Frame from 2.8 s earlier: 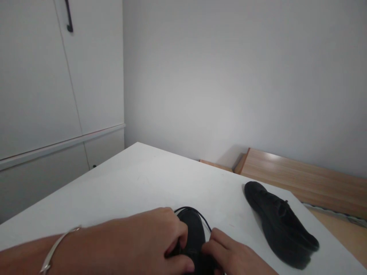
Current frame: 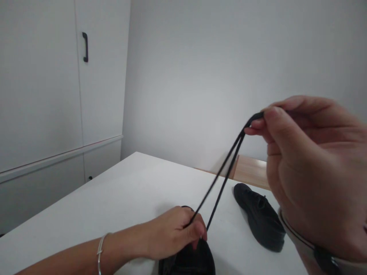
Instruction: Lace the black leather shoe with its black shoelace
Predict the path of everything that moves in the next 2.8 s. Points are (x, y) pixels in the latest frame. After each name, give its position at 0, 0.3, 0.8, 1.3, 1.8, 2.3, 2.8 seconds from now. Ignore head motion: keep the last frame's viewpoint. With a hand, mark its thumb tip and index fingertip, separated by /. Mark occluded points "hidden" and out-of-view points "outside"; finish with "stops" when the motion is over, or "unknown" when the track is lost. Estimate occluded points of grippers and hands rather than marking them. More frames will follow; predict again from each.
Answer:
black shoelace: (227, 168) (223, 159) (226, 151) (241, 141) (223, 150) (219, 158) (195, 180)
black leather shoe: (189, 254) (191, 253) (191, 233) (192, 227) stops
left hand: (212, 230)/(208, 247) (219, 257)/(207, 216) (216, 216)/(201, 186) (253, 148)/(240, 148) (237, 148)/(244, 153) (230, 162)/(235, 155) (189, 138)/(197, 141)
right hand: (266, 108)/(272, 103) (251, 93)/(257, 92) (259, 94)/(267, 91) (270, 111)/(282, 113) (257, 133)/(264, 137) (263, 148)/(262, 151) (280, 163)/(287, 170)

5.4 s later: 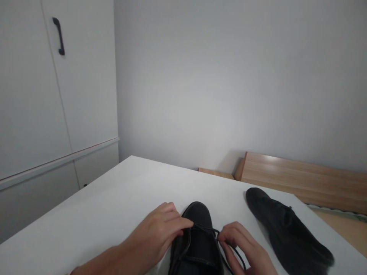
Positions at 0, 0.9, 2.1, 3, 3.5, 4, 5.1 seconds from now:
black shoelace: (213, 231) (217, 236) (210, 211) (210, 203) (211, 217) (206, 220) (200, 218)
black leather shoe: (197, 244) (202, 238) (196, 247) (196, 247) (196, 247) (196, 247) (194, 241)
left hand: (182, 228)/(193, 230) (183, 228)/(192, 231) (196, 185)/(199, 192) (235, 185)/(237, 179) (165, 160)/(166, 161) (144, 173)/(147, 172) (184, 223)/(191, 223)

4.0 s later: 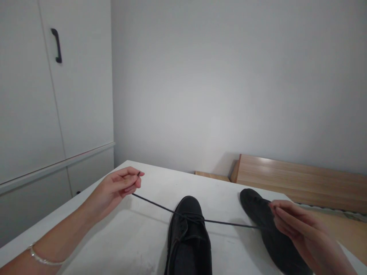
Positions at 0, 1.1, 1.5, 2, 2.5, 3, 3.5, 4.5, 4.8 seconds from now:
black shoelace: (201, 220) (196, 219) (197, 218) (201, 220) (208, 223) (208, 214) (205, 217) (197, 230) (197, 226)
left hand: (141, 176)/(144, 176) (180, 225)/(187, 224) (184, 234)/(191, 237) (182, 224)/(191, 221) (187, 168)/(187, 176) (218, 210)/(220, 199) (203, 198)/(212, 202) (175, 235)/(182, 246) (177, 231)/(181, 243)
right hand: (275, 209)/(270, 207) (212, 230)/(204, 226) (214, 240)/(198, 234) (206, 224)/(194, 221) (247, 177)/(241, 180) (217, 197)/(212, 203) (203, 200)/(198, 197) (215, 244)/(212, 255) (218, 240)/(210, 248)

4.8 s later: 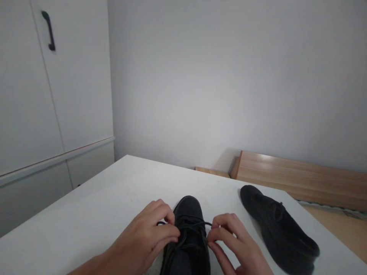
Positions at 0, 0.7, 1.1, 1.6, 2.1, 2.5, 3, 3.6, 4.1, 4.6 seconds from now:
black shoelace: (196, 223) (195, 225) (193, 222) (207, 217) (201, 222) (196, 219) (197, 227) (197, 236) (201, 229) (202, 227)
black leather shoe: (189, 238) (191, 240) (191, 242) (189, 257) stops
left hand: (175, 228)/(179, 239) (175, 247)/(190, 237) (175, 245)/(185, 239) (198, 203)/(198, 211) (214, 221)/(206, 227) (203, 233)/(202, 238) (198, 227)/(197, 239) (164, 223)/(155, 228) (213, 234)/(210, 238) (203, 221)/(195, 232)
right hand: (217, 238)/(209, 245) (212, 253)/(194, 241) (214, 245)/(196, 244) (208, 205)/(202, 215) (199, 204)/(198, 214) (197, 212)/(191, 227) (192, 220)/(192, 230) (228, 241)/(236, 252) (213, 225)/(214, 236) (217, 223)/(217, 233)

